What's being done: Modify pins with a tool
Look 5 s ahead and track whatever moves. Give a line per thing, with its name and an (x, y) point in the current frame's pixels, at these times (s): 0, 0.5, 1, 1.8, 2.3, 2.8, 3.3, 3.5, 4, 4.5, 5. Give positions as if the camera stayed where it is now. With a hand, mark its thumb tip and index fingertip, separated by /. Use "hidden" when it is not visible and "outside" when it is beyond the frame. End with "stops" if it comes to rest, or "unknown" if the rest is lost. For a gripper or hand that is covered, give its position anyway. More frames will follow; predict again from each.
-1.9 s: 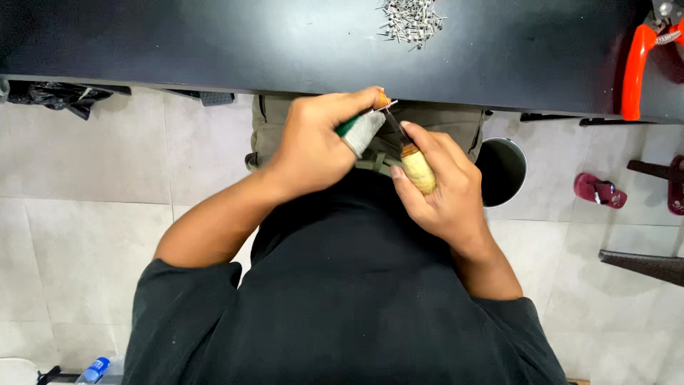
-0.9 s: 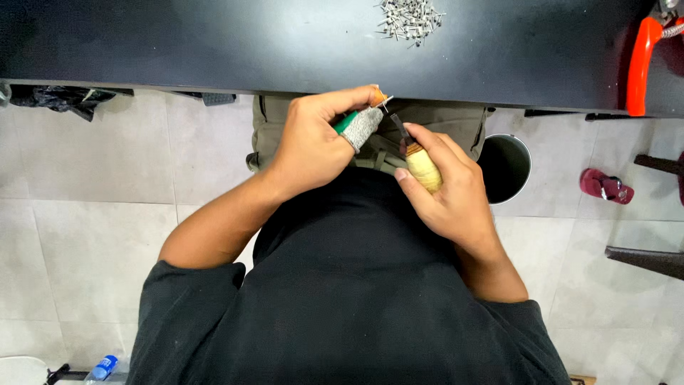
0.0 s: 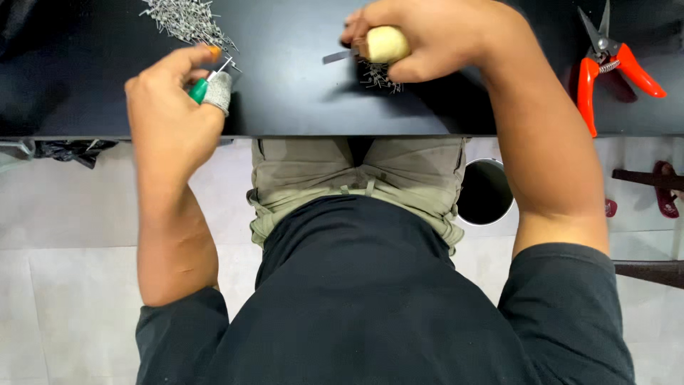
knife with pale wooden handle: (375, 47) (431, 113) (457, 16) (494, 129) (458, 169) (410, 188) (405, 189) stops
green-handled tool: (200, 90) (210, 90) (209, 96) hidden hidden (344, 160) (346, 161) (349, 164) (348, 162) stops
yellow and black pliers: hidden hidden hidden (485, 106) (453, 151) hidden hidden hidden hidden hidden hidden
left hand: (214, 88)/(218, 56) (229, 68)/(224, 43) (228, 74)/(219, 49) (393, 162)/(408, 155) (379, 174)/(406, 166) (374, 152)/(381, 137) (372, 155)/(382, 142) (367, 148)/(380, 134) (357, 149)/(375, 136) (360, 149)/(373, 138) (366, 151)/(376, 135)
right hand: (401, 75)/(362, 48) (444, 128)/(421, 109) (440, 23)/(467, 11) (437, 131)/(469, 103) (410, 163)/(436, 149) (389, 193)/(403, 150) (385, 193)/(393, 155) (386, 194)/(393, 156) (385, 188)/(391, 155) (386, 192)/(389, 156) (387, 196)/(391, 158)

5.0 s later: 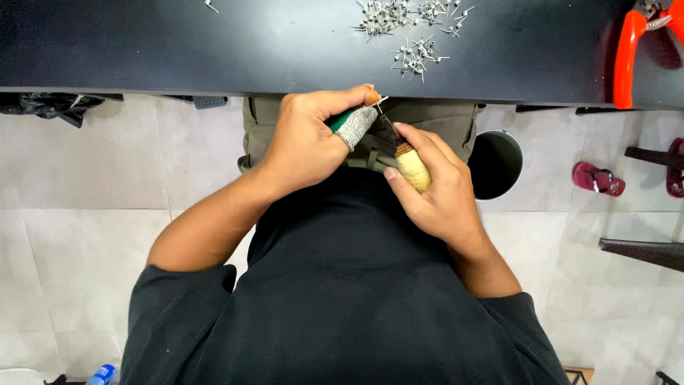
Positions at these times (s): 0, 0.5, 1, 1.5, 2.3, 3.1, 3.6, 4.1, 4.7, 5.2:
knife with pale wooden handle: (409, 161) (409, 163) (408, 163) (413, 162) (404, 167) (456, 196) (454, 212) (464, 204) (476, 194) (507, 13)
green-handled tool: (341, 122) (342, 126) (343, 131) (345, 133) (344, 159) hidden hidden hidden hidden outside
yellow and black pliers: hidden hidden hidden hidden hidden (432, 182) (423, 195) (415, 195) hidden hidden
small metal pin: (379, 103) (385, 109) (384, 111) (381, 109) hidden hidden (364, 208) (360, 205) hidden hidden
left hand: (367, 113)/(379, 94) (372, 121)/(387, 107) (370, 123)/(383, 104) (360, 122)/(375, 115) (361, 117)/(367, 110) (352, 201)/(353, 191) (357, 202)/(348, 205) (347, 207)/(340, 203) (328, 192)/(343, 178) outside
right hand: (388, 167)/(396, 123) (389, 167)/(397, 125) (388, 170)/(394, 125) (391, 170)/(398, 124) (385, 170)/(388, 130) (418, 177)/(412, 173) (412, 182)/(400, 190) (405, 196)/(400, 183) (468, 150)/(468, 134) (484, 28)/(489, 9)

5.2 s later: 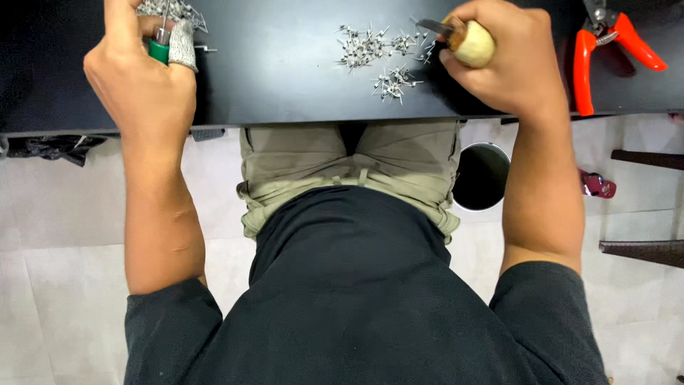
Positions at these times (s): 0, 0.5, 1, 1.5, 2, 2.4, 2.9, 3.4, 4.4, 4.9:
knife with pale wooden handle: (465, 41) (506, 29) (449, 135) (403, 165) (394, 169) (396, 171) (391, 171) (392, 176) (395, 173) (393, 178)
green-handled tool: (159, 49) (320, 138) (326, 141) (331, 143) (331, 145) (329, 143) (327, 141) (325, 139) (335, 159) (339, 169)
left hand: (167, 47)/(151, 9) (348, 127)/(354, 105) (376, 156)/(398, 142) (363, 134)/(369, 115) (362, 140)/(369, 125) (337, 127)/(362, 110) (356, 137)/(367, 123) (351, 133)/(362, 116) (343, 137)/(359, 134) (352, 139)/(352, 134)
right hand: (448, 55)/(448, 38) (454, 33)/(481, 10) (396, 145)/(420, 120) (385, 170)/(398, 121) (372, 174)/(379, 135) (376, 174)/(381, 137) (373, 174)/(377, 137) (374, 180)/(376, 141) (376, 180)/(379, 138) (377, 185)/(377, 147)

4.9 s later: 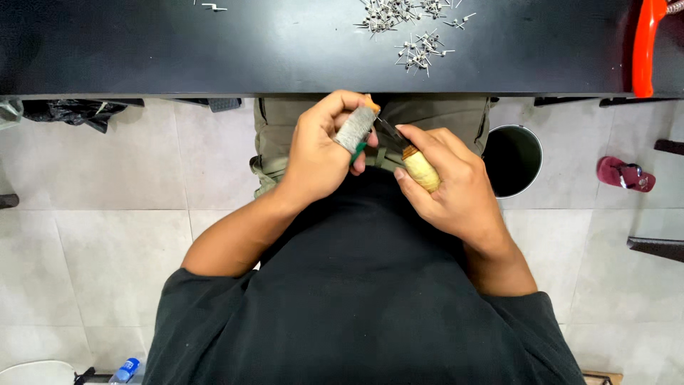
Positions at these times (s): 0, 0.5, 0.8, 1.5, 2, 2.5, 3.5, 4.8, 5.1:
knife with pale wooden handle: (416, 164) (415, 161) (449, 188) (456, 212) hidden hidden (412, 170) (398, 169) (416, 177)
green-handled tool: (358, 151) hidden hidden hidden hidden hidden (339, 114) (340, 122) (334, 112)
yellow and black pliers: hidden hidden (446, 147) (427, 195) (427, 193) (428, 184) hidden hidden hidden
small metal pin: hidden hidden hidden (374, 213) (375, 210) (375, 207) (384, 107) (383, 116) (376, 104)
left hand: (373, 119)/(374, 113) (373, 121)/(377, 108) (364, 161)/(368, 160) (363, 208)/(359, 210) (362, 212)/(359, 211) (367, 211)/(362, 210) (369, 123)/(387, 113) (362, 125)/(385, 120) (340, 119)/(371, 99)
right hand: (398, 170)/(400, 129) (407, 164)/(405, 127) (433, 169)/(427, 145) (419, 181)/(399, 188) (415, 194)/(407, 186) (421, 194)/(413, 177) (391, 177)/(402, 127) (381, 179)/(392, 132) (397, 183)/(401, 135)

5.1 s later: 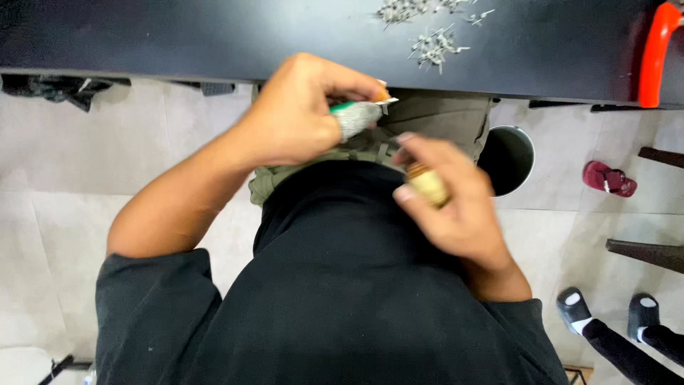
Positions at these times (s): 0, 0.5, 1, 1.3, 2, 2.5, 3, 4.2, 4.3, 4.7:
knife with pale wooden handle: (423, 180) (520, 6) outside (516, 113) (428, 153) (423, 154) (423, 154) (415, 158) (415, 157) (432, 176)
green-handled tool: (342, 108) (343, 105) (343, 102) (347, 104) (355, 110) (354, 116) hidden (351, 114) (352, 114) (349, 109)
small metal pin: hidden hidden hidden hidden (400, 84) (402, 94) (400, 91) (394, 98) stops
left hand: (348, 116)/(382, 97) outside (371, 83)/(387, 57) (390, 120)/(430, 113) (388, 104)/(404, 82) (394, 111)/(403, 92) (377, 103)/(400, 86) (379, 108)/(395, 90) (378, 109)/(395, 92) (369, 110)/(391, 92)
right hand: (403, 185)/(411, 136) (500, 23)/(505, 2) outside (454, 110)/(487, 86) (401, 157)/(422, 107) (399, 157)/(414, 111) (403, 153)/(414, 110) (393, 162)/(405, 115) (392, 162)/(405, 116) (407, 178)/(419, 133)

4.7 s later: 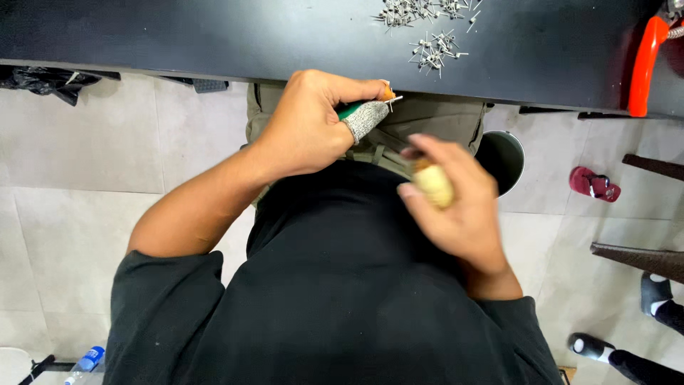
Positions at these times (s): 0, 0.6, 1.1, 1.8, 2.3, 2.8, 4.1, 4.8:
knife with pale wooden handle: (430, 179) (475, 58) (581, 28) (462, 127) (423, 155) (424, 156) (422, 160) (537, 101)
green-handled tool: (348, 110) outside (335, 101) (367, 127) (361, 115) hidden (359, 105) (347, 92)
small metal pin: hidden hidden hidden (418, 117) (404, 92) (408, 87) (406, 96) (396, 81)
left hand: (369, 111)/(391, 94) outside (370, 85)/(382, 63) (400, 126)/(419, 108) (395, 109)/(403, 93) (368, 95)/(399, 82) (387, 108)/(408, 99) (357, 96)/(392, 80)
right hand: (405, 180)/(418, 136) (467, 61)/(472, 47) (507, 38)/(550, 3) (415, 137)/(467, 87) (396, 158)/(414, 114) (402, 155)/(416, 114) (402, 165)/(416, 120) (492, 91)/(538, 47)

